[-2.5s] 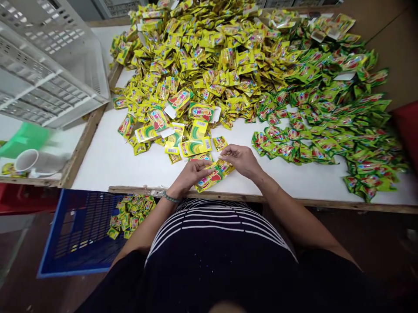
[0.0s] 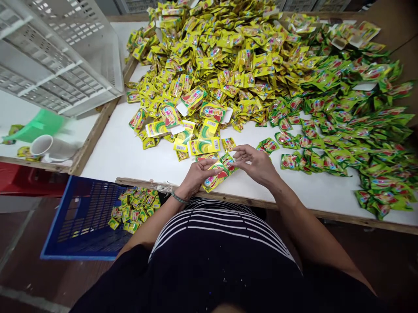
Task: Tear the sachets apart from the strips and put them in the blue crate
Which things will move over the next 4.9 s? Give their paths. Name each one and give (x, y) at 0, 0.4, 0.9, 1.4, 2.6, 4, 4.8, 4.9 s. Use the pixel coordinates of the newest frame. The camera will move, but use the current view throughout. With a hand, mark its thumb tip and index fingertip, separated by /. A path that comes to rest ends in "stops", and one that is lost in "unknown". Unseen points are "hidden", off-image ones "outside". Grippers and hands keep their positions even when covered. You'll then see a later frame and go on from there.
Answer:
left hand: (223, 171)/(219, 162) (222, 172)/(219, 161) (220, 168)/(214, 159) (214, 165)/(212, 157) (208, 161)/(207, 154) (213, 169)/(209, 158) (218, 174)/(217, 163) (219, 174)/(217, 162)
right hand: (229, 162)/(229, 152) (226, 164)/(222, 155) (223, 162)/(218, 147) (216, 165)/(216, 168) (213, 172)/(210, 159) (221, 165)/(226, 169) (225, 174)/(224, 174) (225, 174)/(223, 173)

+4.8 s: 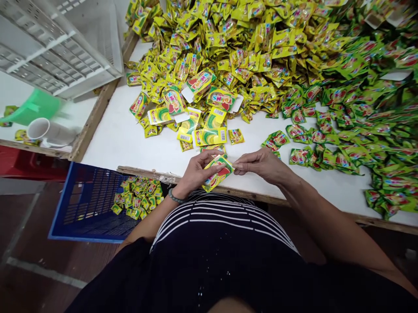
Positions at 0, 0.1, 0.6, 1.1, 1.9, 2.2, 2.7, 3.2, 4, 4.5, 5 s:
small yellow-green carton: (217, 173) (218, 172) (219, 170) (216, 169) (215, 170) (217, 176) (218, 179) (206, 173) hidden hidden hidden
small yellow-green carton: (214, 150) (214, 150) (214, 150) (214, 150) (214, 150) (214, 150) (214, 150) (214, 150) (214, 159) (212, 160) (210, 162)
small yellow sachet: (236, 136) (236, 136) (236, 136) (236, 136) (236, 136) (236, 136) (236, 136) (236, 136) hidden hidden (216, 177)
left hand: (225, 167)/(224, 155) (227, 167)/(224, 154) (224, 165)/(222, 153) (220, 163)/(218, 150) (221, 164)/(221, 153) (223, 172)/(225, 159) (225, 175)/(228, 162) (211, 164)/(210, 155) (214, 167)/(211, 158) (219, 168)/(220, 165) (208, 167)/(203, 156)
right hand: (233, 168)/(232, 167) (232, 167)/(231, 166) (232, 166)/(230, 169) (237, 166)/(236, 166) (234, 164)/(235, 167) (236, 168)/(233, 168) (236, 176)/(233, 174) (217, 167)/(212, 165) unknown

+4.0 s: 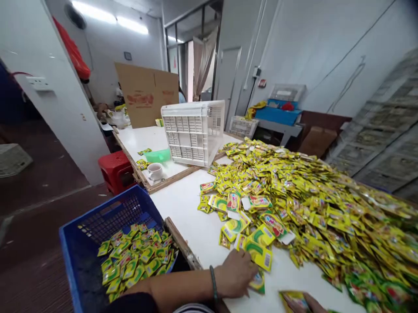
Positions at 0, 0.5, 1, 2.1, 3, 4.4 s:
small yellow-green carton: (255, 279) (253, 279) (250, 279) (256, 283) (248, 284) (252, 271)
small yellow sachet: hidden hidden (255, 308) (276, 275) hidden hidden
small green sachet: hidden hidden (299, 309) (299, 309) outside hidden
left hand: (252, 290)/(252, 274) (257, 299)/(259, 295) (247, 285)/(244, 263) (270, 283)/(264, 272) (261, 283)/(253, 271) unknown

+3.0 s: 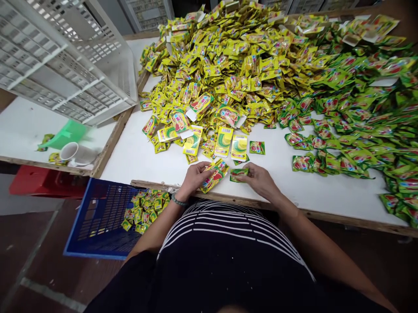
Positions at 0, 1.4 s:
small yellow-green carton: (213, 177) (207, 170)
right hand: (236, 173)/(241, 171) (213, 154)/(206, 141)

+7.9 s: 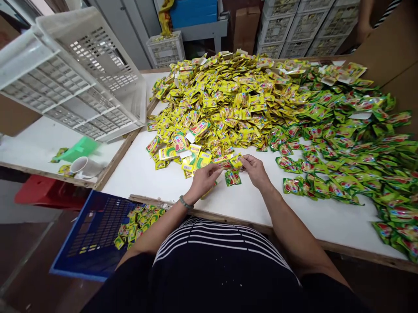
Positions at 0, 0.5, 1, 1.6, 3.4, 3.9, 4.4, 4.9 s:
small yellow-green carton: (208, 189) (208, 189) (208, 189) (208, 189) (215, 194) (216, 190) (218, 191) (211, 195)
small yellow-green carton: (223, 164) (233, 161) (231, 160) (224, 158) stops
small yellow sachet: (237, 162) (241, 161) (244, 159) (236, 168) (223, 178) (222, 173) (222, 176) (220, 179)
left hand: (222, 170)/(221, 172) (243, 161)/(229, 162) (239, 167)/(231, 167) (231, 172)/(229, 169) (225, 190)/(217, 184) (224, 185)/(218, 181) (226, 182)/(219, 179) (222, 189)/(217, 183)
right hand: (238, 158)/(237, 161) (241, 156)/(248, 160) (242, 156)/(243, 159) (239, 170)/(236, 168) (225, 177)/(225, 172) (223, 174)/(223, 172) (224, 175)/(224, 176) (222, 180)/(223, 182)

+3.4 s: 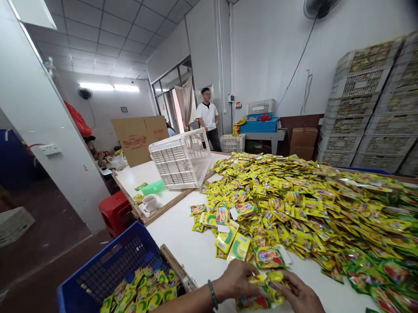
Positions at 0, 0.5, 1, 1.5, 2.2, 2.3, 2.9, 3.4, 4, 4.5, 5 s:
small yellow-green carton: (255, 297) (259, 292) (261, 293) (250, 292) (268, 282) (268, 283) (267, 269) (264, 274) (264, 270) (256, 267) (249, 272)
small yellow sachet: (271, 283) (270, 273) (270, 277) (265, 280) hidden hidden hidden hidden hidden hidden hidden
left hand: (271, 303)/(261, 287) (271, 290)/(262, 281) (274, 288)/(264, 279) (266, 292)/(261, 283) (278, 280)/(270, 264) (278, 278)/(268, 258) (269, 269)/(264, 252) (268, 266)/(259, 255) (264, 258)/(263, 250) (259, 252)/(258, 244) (257, 256)/(257, 250)
right hand: (274, 281)/(274, 275) (271, 275)/(271, 273) (273, 276)/(273, 280) (268, 282)/(270, 289) (276, 270)/(270, 278) (271, 270)/(268, 281) (271, 268)/(271, 258) (268, 268)/(268, 266) (271, 257)/(266, 259) (261, 256)/(255, 251) (253, 262)/(246, 254)

